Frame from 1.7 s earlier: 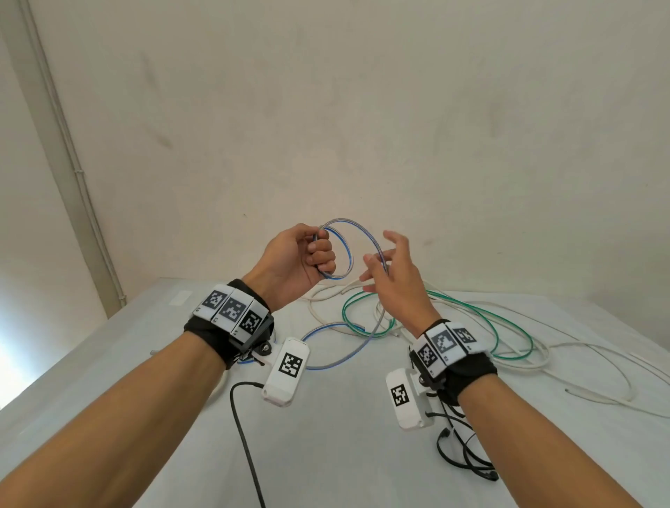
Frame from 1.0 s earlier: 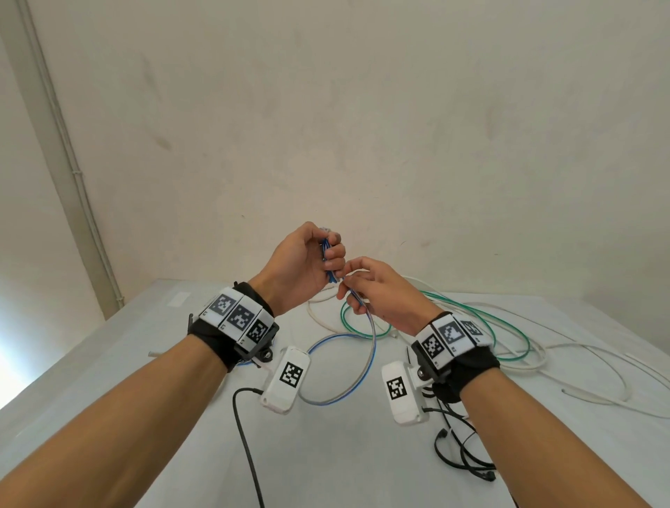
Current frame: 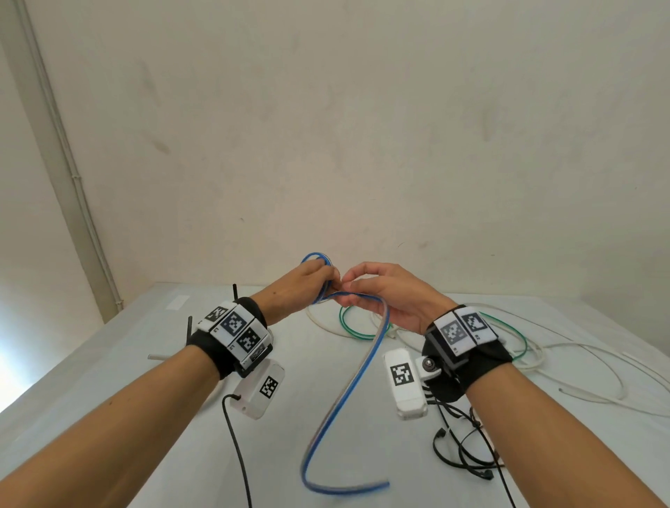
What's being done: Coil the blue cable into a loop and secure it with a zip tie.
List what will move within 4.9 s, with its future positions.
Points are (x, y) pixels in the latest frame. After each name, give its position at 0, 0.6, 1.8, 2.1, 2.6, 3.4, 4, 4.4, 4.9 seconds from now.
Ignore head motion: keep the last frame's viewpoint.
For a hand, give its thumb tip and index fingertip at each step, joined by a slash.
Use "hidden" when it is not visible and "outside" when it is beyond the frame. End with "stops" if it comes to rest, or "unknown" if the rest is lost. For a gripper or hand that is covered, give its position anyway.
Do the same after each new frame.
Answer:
blue cable: (329, 293) (336, 298) (337, 275) (334, 277) (331, 279) (325, 285) (318, 257) (320, 265) (309, 268)
left hand: (331, 272)/(337, 286) (340, 290)/(348, 305) (332, 239)/(323, 261) (325, 249)/(319, 263) (323, 251)/(317, 266) (320, 251)/(313, 269) (300, 228)/(299, 239) (318, 239)/(314, 241) (300, 240)/(292, 241)
right hand: (347, 288)/(345, 282) (365, 252)/(360, 262) (347, 282)/(335, 272) (350, 266)/(335, 270) (349, 258)/(364, 257) (355, 256)/(361, 265) (346, 280)/(334, 288) (347, 282)/(341, 274) (345, 328)/(345, 314)

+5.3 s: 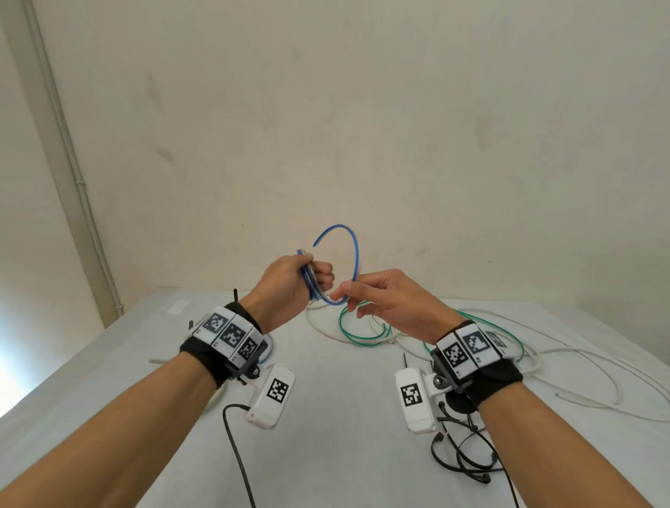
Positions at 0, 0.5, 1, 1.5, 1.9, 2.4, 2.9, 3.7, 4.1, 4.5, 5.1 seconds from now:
blue cable: (325, 279) (335, 295) (351, 303) (338, 280) (341, 275) (349, 282) (340, 291) (350, 297) (357, 293) (373, 276) (368, 287)
left hand: (309, 259)/(318, 265) (338, 277)/(347, 289) (352, 273)/(345, 291) (328, 251)/(321, 266) (328, 249)/(327, 263) (341, 270)/(349, 276) (335, 259)/(319, 274) (346, 260)/(325, 281) (351, 255)/(333, 280) (343, 260)/(365, 275) (352, 257)/(365, 280)
right hand: (345, 286)/(335, 298) (337, 262)/(341, 281) (349, 257)/(363, 277) (358, 265)/(338, 270) (361, 264)/(350, 266) (371, 261)/(353, 267) (356, 260)/(347, 272) (358, 255)/(370, 280) (369, 251)/(376, 278) (402, 252)/(398, 273) (390, 255)/(395, 277)

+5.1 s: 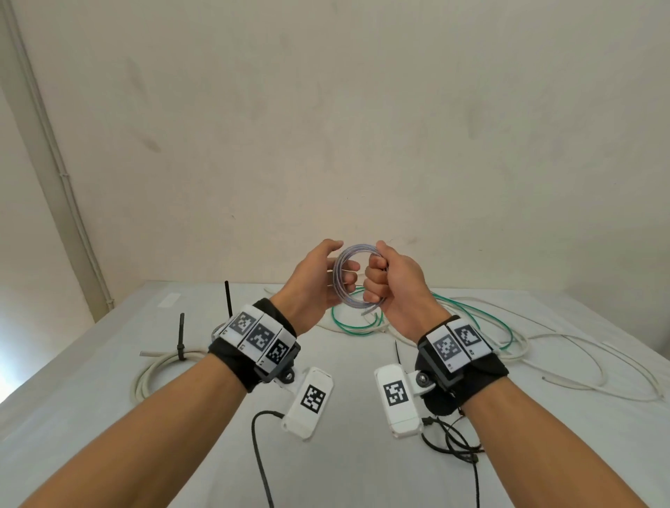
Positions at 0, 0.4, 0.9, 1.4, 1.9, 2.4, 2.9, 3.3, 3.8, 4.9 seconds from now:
blue cable: (358, 275) (369, 295) (396, 298) (427, 311) (434, 313) (398, 306) (376, 301) (367, 304) (358, 301) (361, 306)
black zip tie: hidden hidden (410, 374) (410, 374) (407, 350) (393, 322) (365, 284) (357, 272) (348, 276) (353, 275)
left hand: (342, 245)/(355, 268) (364, 251)/(355, 273) (380, 265)/(379, 293) (391, 354)/(404, 361) (387, 350)/(390, 347) (377, 317)/(383, 315) (355, 283)/(359, 285) (360, 269)/(356, 272) (353, 266)/(349, 274) (354, 265)/(358, 278)
right hand: (379, 244)/(384, 265) (378, 253)/(372, 269) (404, 262)/(406, 281) (435, 283)/(436, 296) (445, 293)/(440, 301) (405, 289)/(405, 305) (385, 269)/(387, 281) (376, 272)/(367, 282) (365, 262)/(355, 270) (362, 268)/(352, 277)

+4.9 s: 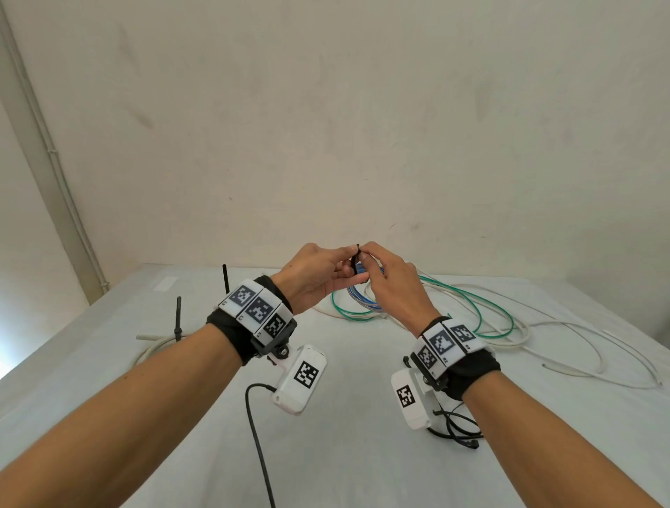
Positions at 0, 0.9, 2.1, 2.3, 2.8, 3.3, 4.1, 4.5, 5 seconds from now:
blue cable: (363, 291) (363, 302) (368, 299) (367, 304) (367, 308) (355, 311) (331, 314) (295, 315) (243, 351)
black zip tie: (356, 260) (350, 257) (361, 241) (357, 244) (351, 249) (350, 252) (329, 266) (284, 258) (241, 306)
left hand: (357, 249)/(360, 262) (344, 223)/(342, 231) (358, 240)/(359, 240) (356, 242)/(351, 250) (350, 250)/(342, 257) (348, 280)/(345, 276) (340, 282)/(328, 281) (302, 289)/(299, 279) (256, 331)/(250, 325)
right hand: (365, 253)/(354, 261) (361, 249)/(343, 277) (356, 261)/(342, 275) (354, 266)/(340, 279) (350, 275)/(337, 284) (358, 280)/(359, 278) (345, 279)/(341, 280) (326, 291)/(317, 290) (338, 309)/(338, 318)

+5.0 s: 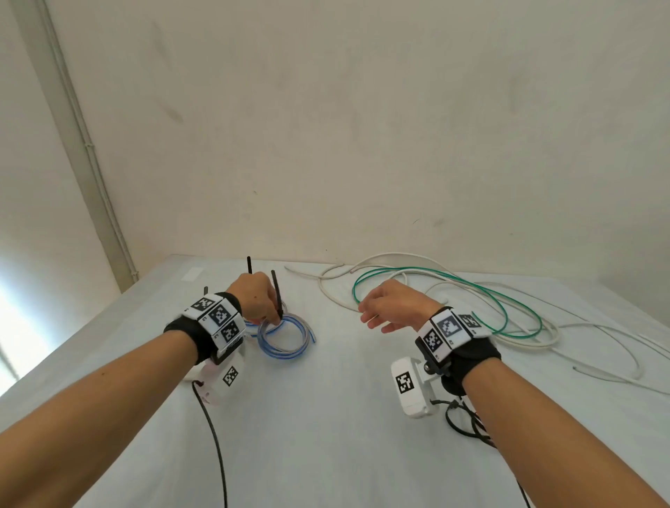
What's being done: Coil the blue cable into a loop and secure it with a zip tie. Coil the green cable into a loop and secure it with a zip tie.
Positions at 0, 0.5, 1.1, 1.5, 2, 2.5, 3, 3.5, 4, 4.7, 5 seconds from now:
blue cable: (285, 337) (307, 324) stops
green cable: (440, 275) (440, 275) (422, 269) (389, 256) (362, 236) (359, 266) (357, 274) (361, 280) (359, 265) stops
left hand: (280, 322)/(274, 316) (285, 309)/(270, 300) (340, 283)/(334, 298) (345, 243)/(352, 241) (327, 206)/(333, 214) (360, 249)/(374, 272) (363, 254)/(368, 269) (357, 258)/(344, 261) (341, 235)/(326, 248) (351, 229)/(338, 247) (359, 233)/(347, 249)
right hand: (362, 303)/(362, 312) (392, 316)/(389, 317) (363, 312)/(358, 305) (373, 297)/(367, 293) (386, 263)/(388, 267) (371, 247)/(365, 246) (355, 267)/(359, 251) (366, 259)/(351, 250) (371, 240)/(350, 236) (367, 235)/(361, 254) (364, 236)/(356, 252)

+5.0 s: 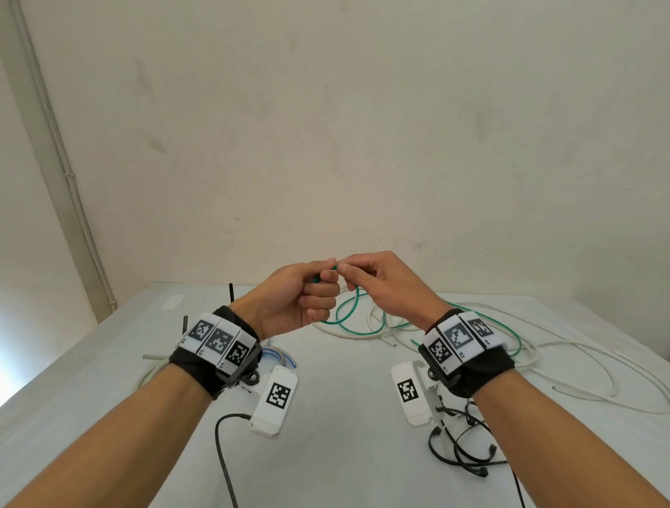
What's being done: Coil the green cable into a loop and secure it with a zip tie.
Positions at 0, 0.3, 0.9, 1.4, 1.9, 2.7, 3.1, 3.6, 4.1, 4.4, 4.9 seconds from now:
green cable: (339, 295) (325, 258) (307, 234) (331, 253) (336, 285) (339, 286) (336, 283) (326, 269) (317, 241) (317, 247) (332, 254)
left hand: (336, 261)/(324, 278) (305, 232)/(292, 250) (293, 193)/(301, 206) (333, 238)/(324, 256) (342, 262)/(333, 285) (336, 255)/(325, 276) (328, 253)/(320, 273) (311, 233)/(298, 258) (307, 209)/(307, 226) (303, 212)/(307, 226) (321, 224)/(313, 243)
right hand: (341, 264)/(333, 280) (352, 270)/(350, 295) (339, 265)/(333, 254) (340, 276)/(338, 262) (366, 253)/(360, 255) (360, 247)/(353, 260) (352, 249)/(343, 255) (353, 258)/(341, 265) (350, 282)/(347, 272) (343, 296)/(326, 291) (386, 275)/(368, 271)

